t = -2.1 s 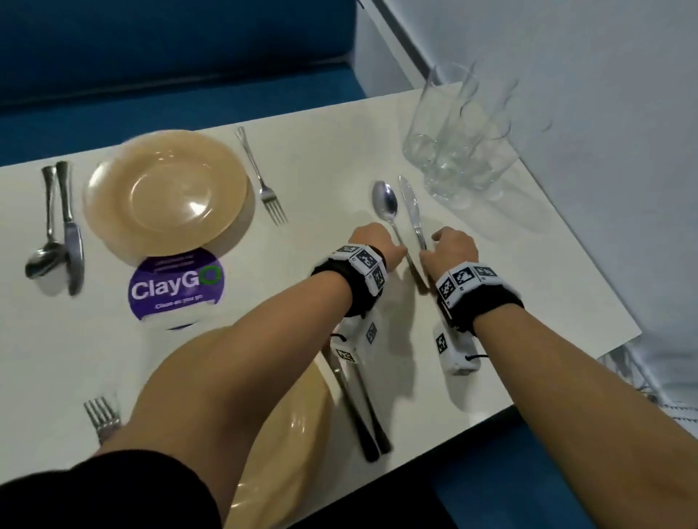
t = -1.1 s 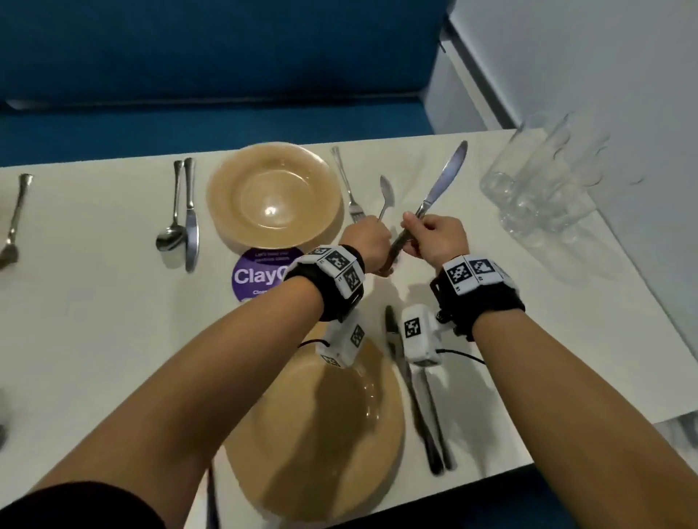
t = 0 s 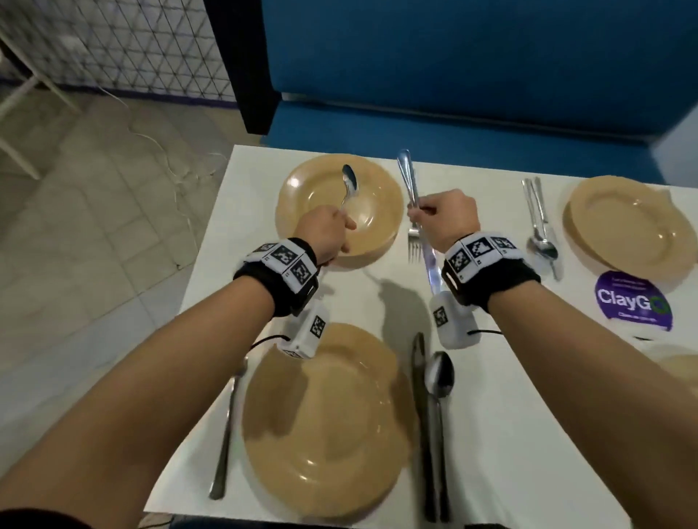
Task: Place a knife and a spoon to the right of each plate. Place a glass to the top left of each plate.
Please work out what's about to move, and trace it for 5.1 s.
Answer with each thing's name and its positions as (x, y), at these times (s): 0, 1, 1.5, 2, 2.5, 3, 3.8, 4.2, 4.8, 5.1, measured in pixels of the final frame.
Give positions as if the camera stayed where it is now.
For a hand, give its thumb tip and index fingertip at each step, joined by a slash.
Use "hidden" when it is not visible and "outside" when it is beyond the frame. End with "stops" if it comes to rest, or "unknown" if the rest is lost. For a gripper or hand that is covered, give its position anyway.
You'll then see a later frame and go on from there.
silver spoon: (342, 207) (223, 195) (235, 173) (228, 223) (246, 210) (254, 196) stops
silver table knife: (420, 224) (239, 236) (239, 236) (241, 234) (251, 214) (254, 199) (260, 201) (261, 200) (266, 201) (268, 202)
left hand: (342, 214)/(357, 229) (220, 204)/(229, 210) (206, 171)/(203, 167) (231, 204)/(235, 214) (256, 197)/(251, 198) (253, 180)/(259, 178) (254, 188)/(260, 180) (253, 187)/(259, 177) (282, 168)/(281, 153) (461, 189)/(448, 161)
right hand: (416, 210)/(412, 214) (237, 205)/(238, 195) (238, 177)/(242, 180) (251, 224)/(250, 219) (261, 197)/(263, 199) (267, 182)/(269, 185) (265, 183)/(270, 186) (265, 183)/(269, 185) (300, 167)/(316, 154) (484, 185)/(504, 183)

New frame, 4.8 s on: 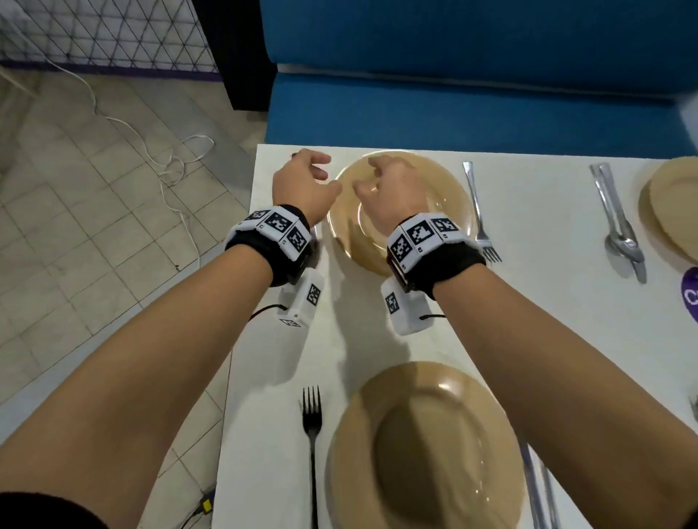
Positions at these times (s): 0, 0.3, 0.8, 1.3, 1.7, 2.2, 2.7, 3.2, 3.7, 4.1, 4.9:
clear drinking glass: hidden hidden outside outside outside outside outside (419, 274) (358, 285) (355, 284) (349, 286)
clear drinking glass: hidden hidden outside outside outside outside outside (536, 287) (493, 302) (499, 322) (509, 338)
left hand: (332, 179)/(326, 159) (568, 200)/(544, 163) outside outside outside outside outside (456, 293)/(408, 242) (385, 310)/(349, 254) (383, 307)/(338, 257) (371, 304)/(329, 252)
right hand: (355, 177)/(368, 158) (589, 192)/(603, 184) outside outside outside outside outside (517, 311)/(548, 261) (471, 324)/(501, 269) (473, 343)/(504, 289) (480, 362)/(514, 304)

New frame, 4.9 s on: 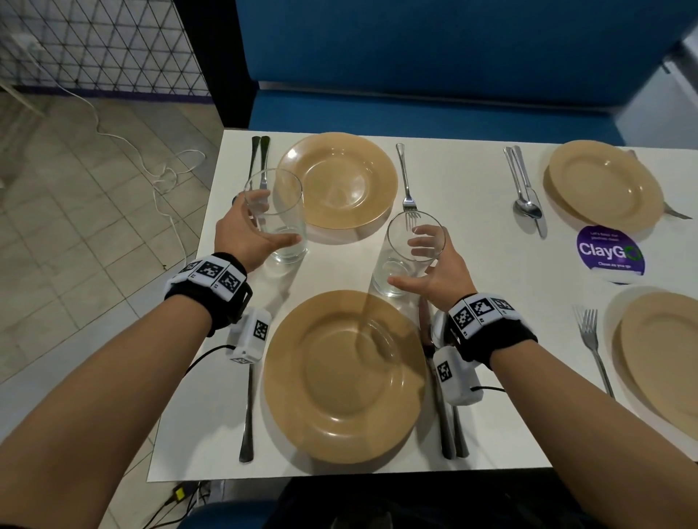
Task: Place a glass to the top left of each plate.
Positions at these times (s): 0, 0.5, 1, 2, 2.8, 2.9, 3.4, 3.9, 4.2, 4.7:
clear drinking glass: (279, 216) (278, 214) (276, 214) (335, 214) hidden hidden hidden hidden hidden hidden
clear drinking glass: (406, 255) (402, 253) (404, 254) (391, 263) stops
clear drinking glass: outside outside outside outside outside outside outside outside (650, 204) (590, 220)
clear drinking glass: outside outside outside outside outside outside outside outside outside (697, 255)
left hand: (300, 235)/(268, 196) (300, 230)/(269, 196) (297, 228)/(263, 194) (516, 151)/(486, 96) outside outside outside outside outside/(665, 183) (632, 236)/(601, 199)
right hand: (388, 280)/(413, 233) (385, 277)/(410, 230) (389, 279)/(415, 231) (572, 184)/(607, 143) outside outside outside outside outside outside

